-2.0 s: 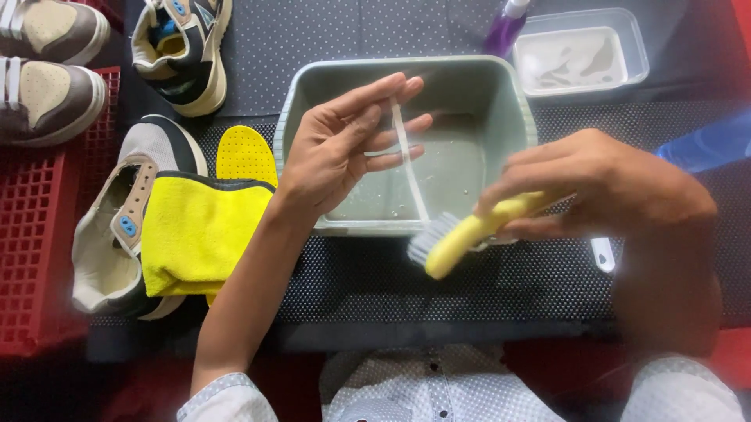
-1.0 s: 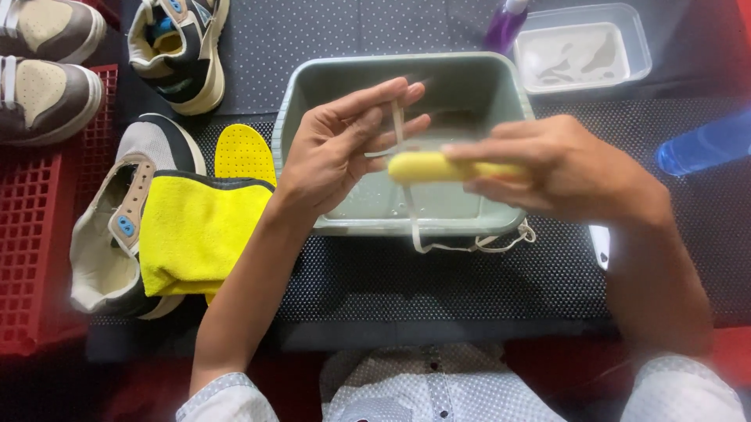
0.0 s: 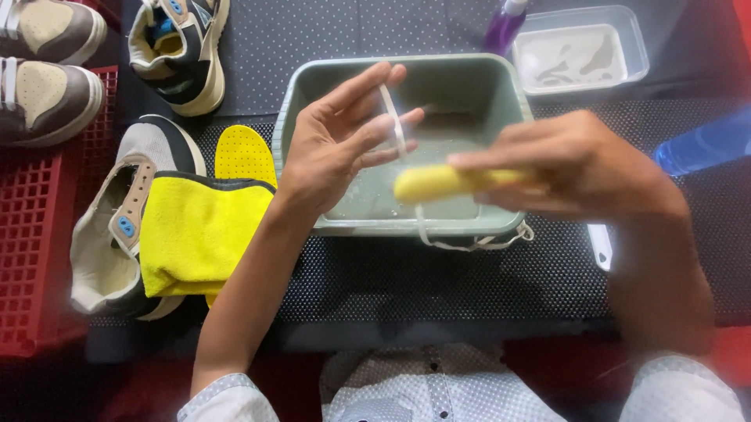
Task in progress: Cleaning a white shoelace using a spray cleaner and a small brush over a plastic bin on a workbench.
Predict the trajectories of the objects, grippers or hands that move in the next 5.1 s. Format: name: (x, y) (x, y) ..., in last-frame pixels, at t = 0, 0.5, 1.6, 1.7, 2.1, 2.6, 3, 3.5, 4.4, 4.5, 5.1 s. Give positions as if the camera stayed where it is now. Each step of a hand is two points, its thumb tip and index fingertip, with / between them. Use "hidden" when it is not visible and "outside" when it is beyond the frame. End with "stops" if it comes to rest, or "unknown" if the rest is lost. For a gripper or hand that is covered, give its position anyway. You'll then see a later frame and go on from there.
yellow scrub brush: (462, 179) (465, 130) (469, 146) (461, 186) (469, 158) (470, 167) (479, 163) (468, 166) (475, 153) (466, 173) (469, 202)
left hand: (392, 126)/(388, 63) (397, 141)/(416, 95) (393, 143)/(421, 94) (389, 140)/(415, 89) (396, 131)/(409, 87) (404, 143)/(411, 86) (407, 147)/(407, 86) (403, 147)/(403, 85) stops
right hand: (487, 204)/(456, 167) (474, 159)/(458, 111) (487, 174)/(464, 135) (489, 197)/(454, 173) (490, 186)/(462, 148) (493, 191)/(462, 158) (502, 196)/(469, 151) (491, 196)/(461, 159) (494, 187)/(467, 145) (489, 196)/(457, 161) (495, 217)/(455, 193)

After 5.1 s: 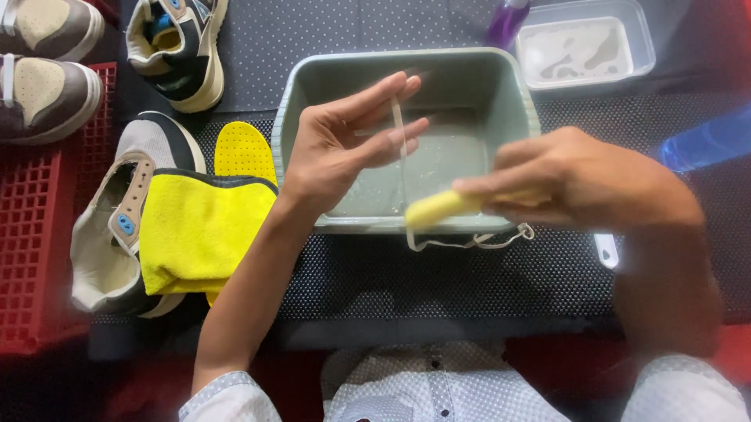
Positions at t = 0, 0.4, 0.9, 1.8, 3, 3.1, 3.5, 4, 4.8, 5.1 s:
yellow scrub brush: (469, 200) (469, 179) (471, 200) (465, 190) (479, 152) (475, 174) (484, 169) (479, 146) (472, 191) (463, 153)
left hand: (403, 143)/(401, 77) (404, 143)/(403, 78) (404, 143)/(401, 78) (402, 143)/(400, 77) (418, 187)/(426, 94) (412, 180)/(422, 91) (400, 131)/(412, 85) (396, 129)/(408, 82) (394, 123)/(405, 77) (396, 126)/(412, 84)
right hand: (496, 215)/(455, 191) (491, 200)/(457, 171) (492, 212)/(455, 187) (493, 205)/(457, 179) (493, 173)/(470, 139) (493, 191)/(464, 161) (509, 194)/(476, 158) (493, 176)/(472, 131) (498, 207)/(460, 181) (483, 180)/(455, 150)

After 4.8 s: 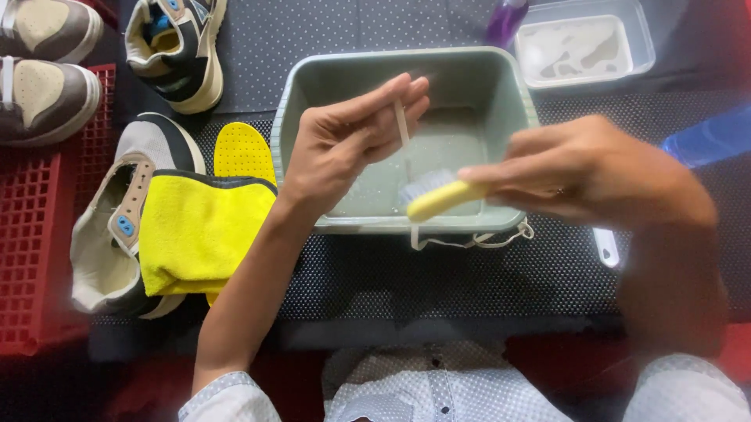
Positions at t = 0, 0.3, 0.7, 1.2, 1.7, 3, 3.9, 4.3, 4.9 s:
yellow scrub brush: (474, 190) (465, 152) (475, 136) (485, 134) (480, 145) (470, 198) (480, 149) (473, 197) (486, 140)
left hand: (396, 122)/(407, 76) (397, 125)/(413, 83) (399, 135)/(415, 89) (403, 133)/(420, 90) (405, 132)/(423, 91) (397, 125)/(413, 83) (402, 132)/(424, 93) (401, 133)/(418, 90) (402, 133)/(423, 96)
right hand: (500, 206)/(462, 180) (485, 179)/(457, 149) (490, 165)/(472, 121) (494, 169)/(475, 121) (500, 175)/(473, 131) (494, 205)/(454, 185) (495, 173)/(468, 138) (506, 203)/(472, 186) (495, 169)/(474, 129)

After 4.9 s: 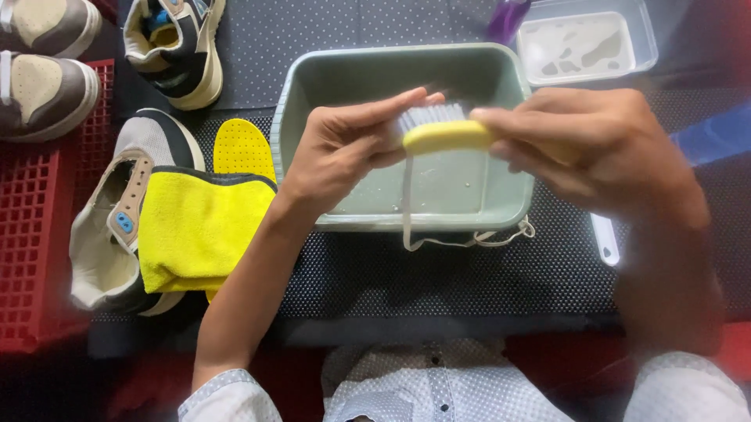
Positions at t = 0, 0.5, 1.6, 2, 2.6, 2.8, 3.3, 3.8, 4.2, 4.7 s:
yellow scrub brush: (488, 136) (485, 151) (551, 65) (493, 112) (495, 151) (469, 138) (502, 175) (524, 213) (496, 172) (520, 241)
left hand: (403, 129)/(425, 91) (403, 130)/(422, 89) (405, 139)/(428, 96) (415, 167)/(449, 144) (373, 177)/(417, 149) (384, 181)/(430, 155) (399, 176)/(442, 162) (395, 161)/(438, 130) (404, 192)/(452, 169) (376, 167)/(427, 134)
right hand: (497, 166)/(476, 125) (505, 179)/(479, 147) (492, 113)/(522, 73) (435, 153)/(467, 82) (452, 222)/(443, 188) (437, 187)/(446, 156) (488, 246)/(498, 197) (488, 226)/(521, 216) (453, 206)/(459, 146) (499, 252)/(509, 223)

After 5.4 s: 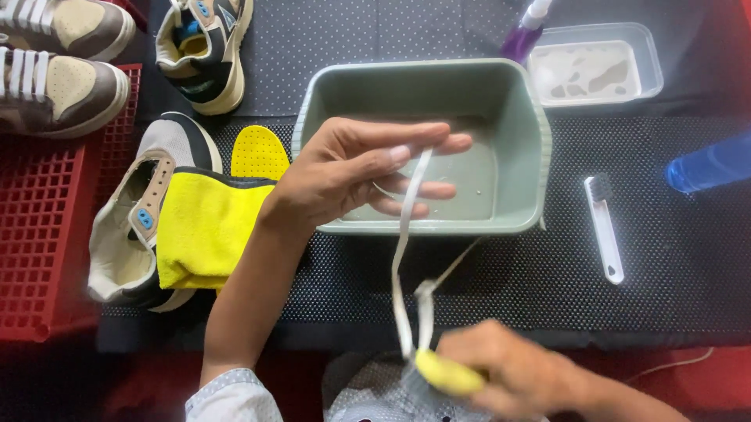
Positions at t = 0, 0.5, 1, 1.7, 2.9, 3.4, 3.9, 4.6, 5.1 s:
yellow scrub brush: (448, 375) (587, 186) (547, 158) (538, 210) (608, 76) (606, 78) (604, 83) (488, 170) (509, 147)
white shoelace: (399, 299) (386, 306) (391, 306) (396, 304) (405, 289) (403, 291) (405, 291) (410, 291) (413, 292)
left hand: (406, 161)/(445, 128) (416, 164)/(454, 132) (424, 175)/(466, 147) (428, 179)/(471, 154) (427, 188)/(448, 128) (425, 178)/(441, 127) (425, 196)/(442, 124) (427, 199)/(447, 124) (426, 206)/(446, 127)
right hand: (446, 378)/(438, 372) (495, 218)/(516, 204) (471, 193)/(473, 168) (475, 255)/(472, 259) (604, 100)/(622, 83) (607, 103)/(610, 85) (604, 106)/(605, 98) (510, 198)/(483, 158) (495, 170)/(469, 145)

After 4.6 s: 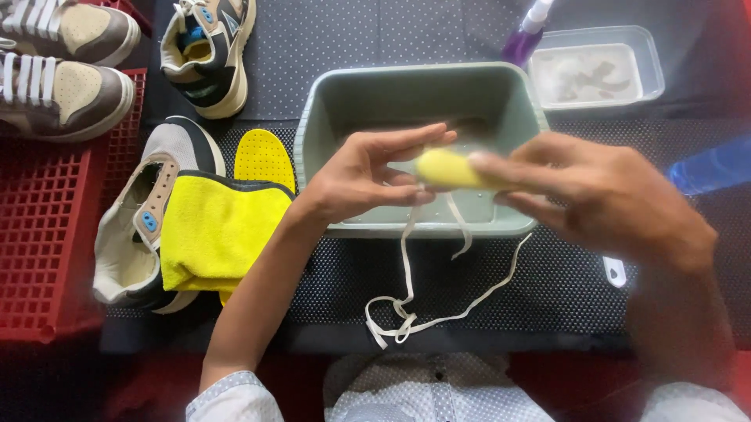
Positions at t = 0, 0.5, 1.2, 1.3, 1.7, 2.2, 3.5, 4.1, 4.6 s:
yellow scrub brush: (487, 173) (508, 150) (506, 153) (512, 161) (512, 151) (503, 161) (497, 144) (503, 158) (502, 176)
left hand: (426, 202)/(446, 128) (425, 209)/(445, 130) (423, 204)/(435, 113) (423, 208)/(436, 114) (423, 208)/(438, 116) (423, 215)/(442, 125) (421, 221)/(447, 135) (374, 118)/(443, 128) (385, 127)/(453, 144)
right hand: (510, 201)/(482, 162) (494, 173)/(468, 148) (495, 177)/(467, 148) (500, 187)/(468, 156) (495, 174)/(472, 152) (497, 180)/(472, 156) (495, 166)/(483, 129) (494, 173)/(474, 153) (495, 191)/(486, 169)

